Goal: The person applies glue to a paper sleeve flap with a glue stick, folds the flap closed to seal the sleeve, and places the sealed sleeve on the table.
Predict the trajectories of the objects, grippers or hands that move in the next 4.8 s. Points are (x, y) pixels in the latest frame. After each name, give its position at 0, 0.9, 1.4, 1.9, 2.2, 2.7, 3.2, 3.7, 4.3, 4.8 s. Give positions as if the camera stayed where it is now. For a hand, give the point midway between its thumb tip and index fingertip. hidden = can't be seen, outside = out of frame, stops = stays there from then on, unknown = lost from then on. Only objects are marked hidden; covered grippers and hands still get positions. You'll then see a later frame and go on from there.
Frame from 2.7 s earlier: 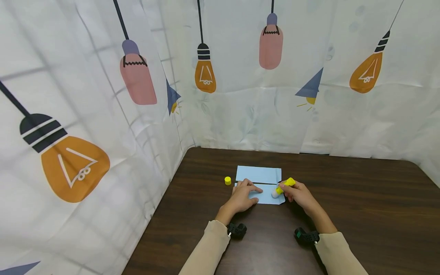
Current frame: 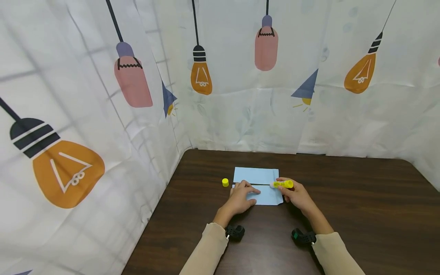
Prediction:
yellow glue stick: (283, 184) (281, 185) (281, 186) (281, 189) (280, 190) (281, 192) (280, 193) (280, 193) (280, 189) (281, 186)
right hand: (272, 185) (271, 186) (271, 186) (273, 189) (274, 193) (274, 193) (273, 194) (274, 194) (272, 191) (271, 186)

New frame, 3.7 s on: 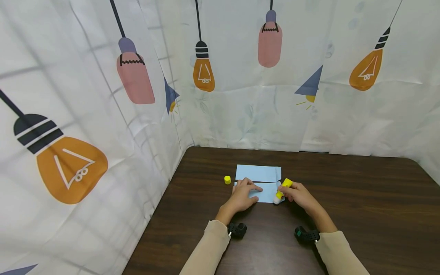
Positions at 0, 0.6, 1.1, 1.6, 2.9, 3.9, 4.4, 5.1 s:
right hand: (276, 192) (274, 188) (273, 184) (274, 183) (274, 184) (277, 190) stops

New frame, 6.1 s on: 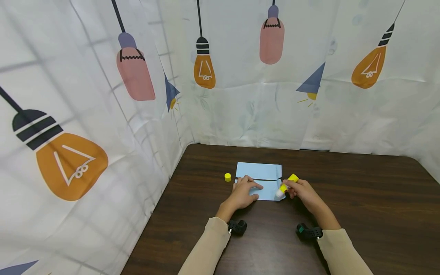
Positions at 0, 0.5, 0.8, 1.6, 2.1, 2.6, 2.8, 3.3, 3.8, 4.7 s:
yellow glue stick: (287, 185) (289, 180) (293, 175) (290, 165) (288, 161) (287, 160) (287, 160) (290, 161) (294, 163) (294, 163)
left hand: (256, 193) (256, 193) (255, 193) (256, 184) (258, 175) (259, 171) (260, 171) (270, 179) (275, 184) (273, 184)
right hand: (280, 187) (281, 179) (287, 174) (284, 163) (282, 160) (282, 158) (282, 158) (285, 159) (290, 161) (289, 161)

